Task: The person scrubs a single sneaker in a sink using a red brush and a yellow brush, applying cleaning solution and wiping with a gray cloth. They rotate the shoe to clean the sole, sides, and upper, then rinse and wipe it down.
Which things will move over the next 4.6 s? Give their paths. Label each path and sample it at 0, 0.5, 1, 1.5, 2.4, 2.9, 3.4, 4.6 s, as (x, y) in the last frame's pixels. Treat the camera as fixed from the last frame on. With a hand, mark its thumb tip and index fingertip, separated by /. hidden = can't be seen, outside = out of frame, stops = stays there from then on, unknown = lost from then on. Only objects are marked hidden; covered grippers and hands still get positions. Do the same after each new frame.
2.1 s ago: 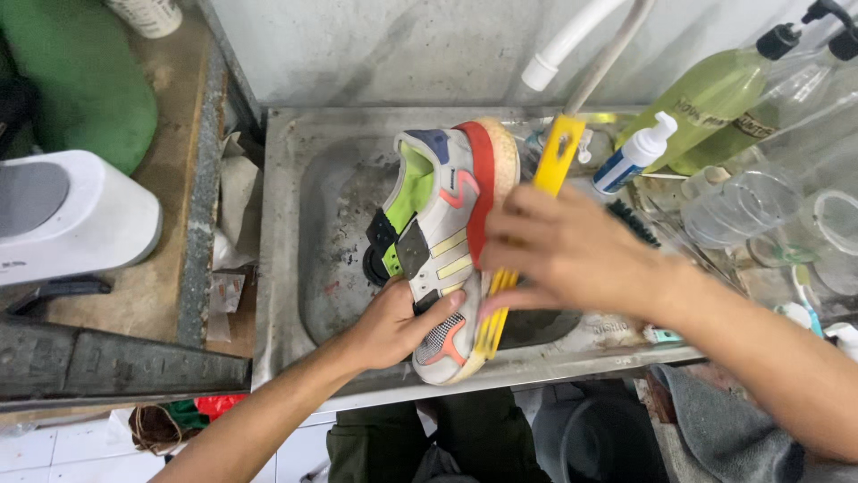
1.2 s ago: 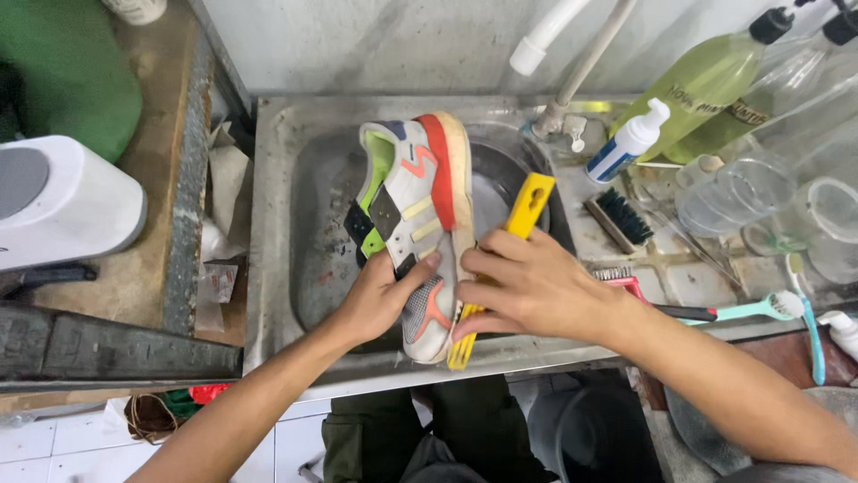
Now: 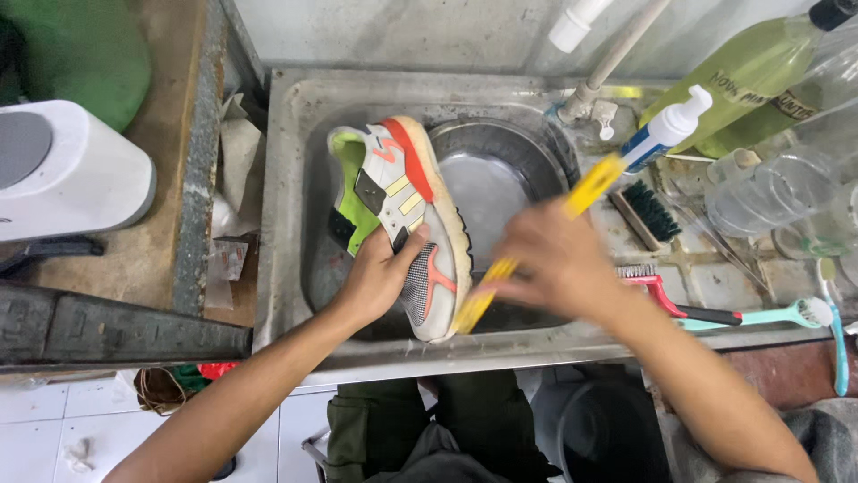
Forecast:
gray and orange sneaker: (405, 219) (425, 216) (449, 220) (444, 223) (429, 222) (424, 210) (369, 150) (431, 180)
yellow long-handled brush: (539, 244) (533, 248) (541, 231) (585, 177) (752, 337) stops
gray cloth: (798, 440) (798, 440) (798, 440) (798, 440) (798, 440) (687, 430) (450, 319) outside
left hand: (431, 227)/(428, 221) (450, 251)/(457, 254) (460, 281)/(478, 262) (458, 280)/(474, 247) (444, 242)/(449, 211) (451, 242)/(449, 203) (435, 226)/(436, 273) (419, 207)/(432, 155)
right hand: (478, 293)/(500, 267) (480, 312)/(499, 279) (488, 328)/(501, 266) (501, 246)/(520, 220) (734, 464)/(748, 420) (743, 337)/(760, 333) (467, 212)/(471, 207) (854, 340)/outside

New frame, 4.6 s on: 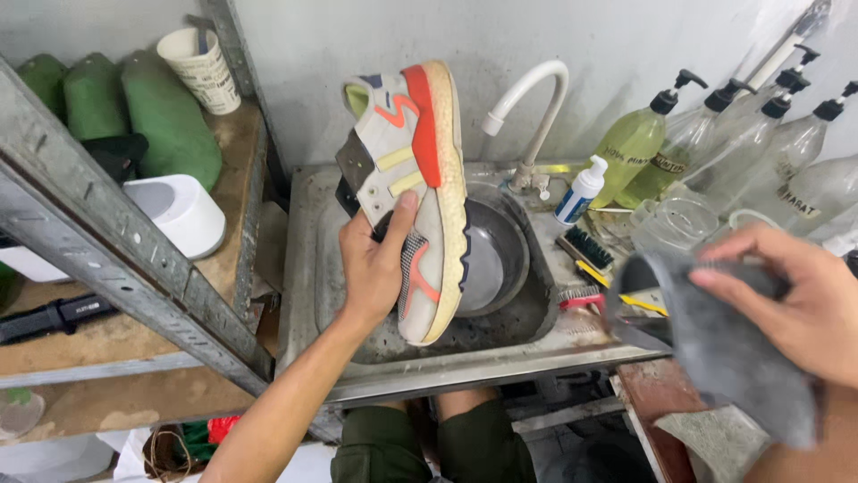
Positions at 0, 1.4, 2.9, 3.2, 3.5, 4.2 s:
gray and orange sneaker: (414, 195) (425, 279) stops
gray cloth: (724, 342) (658, 372) stops
white foam pump bottle with blue label: (581, 190) (598, 159) (503, 238) (505, 214) (507, 213) (586, 184)
left hand: (408, 206)/(414, 184) (430, 254)/(433, 244) (434, 255)/(431, 239) (434, 253)/(433, 238) (435, 254)/(434, 236) (430, 249)/(412, 243)
right hand: (700, 285)/(704, 269) (591, 173)/(622, 156) (494, 264)/(488, 211) (493, 242)/(494, 190) (492, 237)/(492, 184) (563, 186)/(603, 171)

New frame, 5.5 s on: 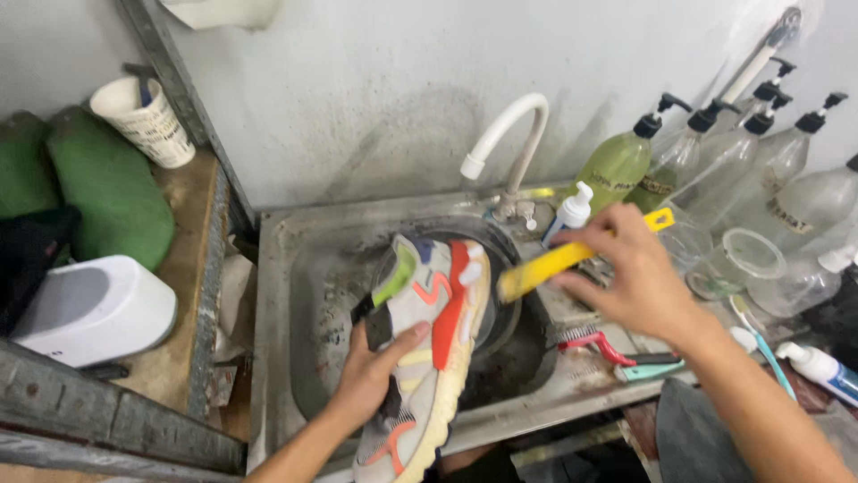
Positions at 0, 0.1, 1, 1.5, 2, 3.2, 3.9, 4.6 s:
yellow long-handled brush: (585, 250) (535, 277) (483, 282) (489, 261) (496, 254) (531, 289) (527, 291) (586, 315)
left hand: (423, 334)/(416, 310) (430, 333)/(437, 309) (435, 333)/(443, 315) (431, 333)/(436, 336) (436, 335)/(440, 338) (432, 328)/(438, 308) (423, 322)/(425, 304) (431, 340)/(443, 321)
right hand: (556, 295)/(552, 252) (503, 341)/(507, 289) (483, 362)/(496, 314) (502, 312)/(520, 271) (513, 302)/(537, 258) (510, 325)/(531, 297) (502, 323)/(523, 293) (516, 316)/(546, 281)

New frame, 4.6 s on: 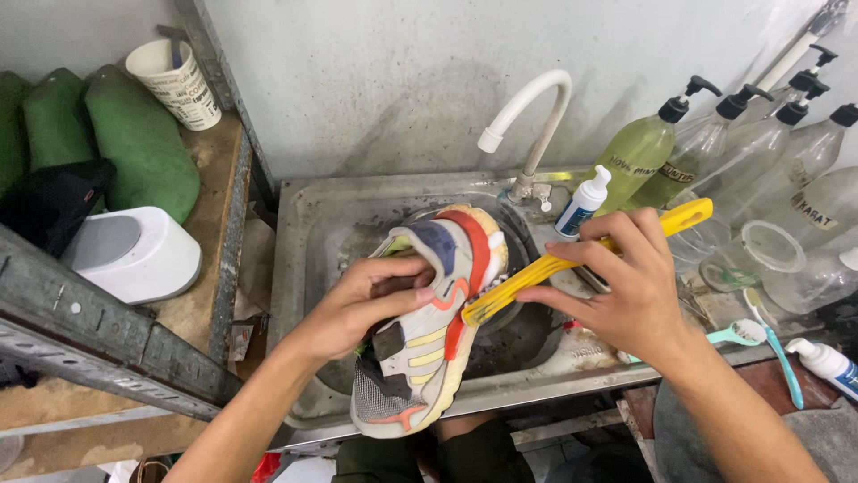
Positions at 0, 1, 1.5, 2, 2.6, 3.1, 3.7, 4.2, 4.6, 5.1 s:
gray and orange sneaker: (426, 322) (405, 367) (412, 362) (421, 357) (428, 349) (429, 354) (432, 358) (443, 359) (433, 358) (431, 358)
yellow long-handled brush: (587, 252) (606, 213) (574, 222) (560, 240) (556, 273) (567, 245) (556, 271) (564, 259) (542, 287) (562, 283)
left hand: (440, 303)/(453, 287) (442, 291)/(392, 304) (454, 296)/(409, 305) (467, 302)/(429, 305) (459, 301)/(425, 307) (468, 305)/(429, 313) (474, 314)/(436, 319) (485, 326)/(446, 327) (476, 315)/(438, 319) (474, 310)/(439, 314)
right hand: (525, 288)/(556, 256) (514, 293)/(564, 233) (515, 277)/(557, 233) (517, 282)/(543, 248) (506, 318)/(540, 279) (522, 286)/(552, 253) (509, 322)/(539, 284) (522, 306)/(547, 267) (501, 341)/(523, 300) (508, 330)/(538, 293)

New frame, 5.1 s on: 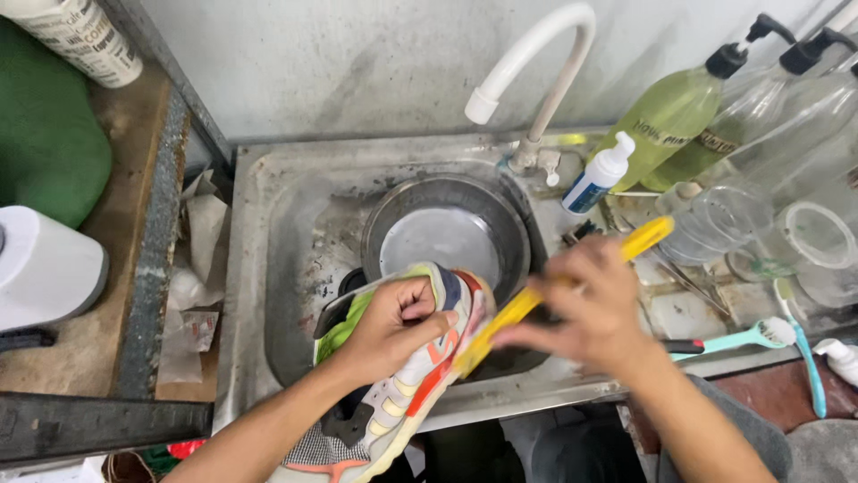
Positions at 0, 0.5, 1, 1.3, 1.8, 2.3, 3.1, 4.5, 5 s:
gray and orange sneaker: (399, 380) (397, 375) (400, 370) (400, 365) (400, 375) (387, 371) (396, 374) (392, 375) (386, 397)
yellow long-handled brush: (563, 288) (580, 255) (527, 309) (535, 295) (548, 294) (572, 268) (573, 252) (725, 320) (731, 410)
left hand: (454, 319)/(411, 325) (453, 316)/(408, 320) (451, 315)/(406, 322) (445, 312)/(403, 320) (457, 320)/(413, 324) (446, 305)/(402, 314) (452, 314)/(407, 320) (448, 307)/(421, 318) (451, 319)/(432, 341)
right hand: (495, 342)/(533, 300) (513, 297)/(552, 259) (468, 366)/(496, 323) (476, 354)/(503, 308) (482, 357)/(515, 316) (502, 307)/(543, 275) (512, 285)/(541, 251) (667, 294)/(681, 288) (742, 432)/(757, 414)

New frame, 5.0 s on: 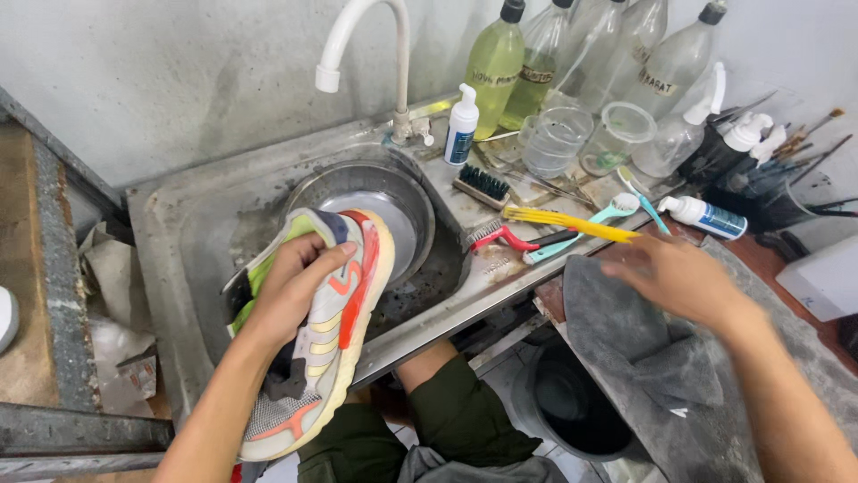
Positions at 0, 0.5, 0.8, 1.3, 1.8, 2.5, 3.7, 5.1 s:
gray and orange sneaker: (319, 333) (290, 291) (275, 305) (258, 308) (192, 311) (198, 311) (227, 285) (220, 286)
gray cloth: (630, 335) (615, 259) (363, 224) (263, 234) (345, 348) (348, 336) outside (348, 30)
left hand: (354, 253)/(345, 277) (318, 260)/(315, 285) (302, 278)/(303, 309) (247, 266)/(271, 273) (110, 294)/(161, 266) (134, 299)/(166, 265) (167, 262)/(207, 264) (169, 260)/(214, 259)
right hand: (606, 275)/(617, 262) (655, 247)/(681, 249) (345, 224)/(368, 174) (303, 319)/(287, 265) (348, 369)/(351, 353) (359, 341)/(351, 325) outside (362, 60)/outside

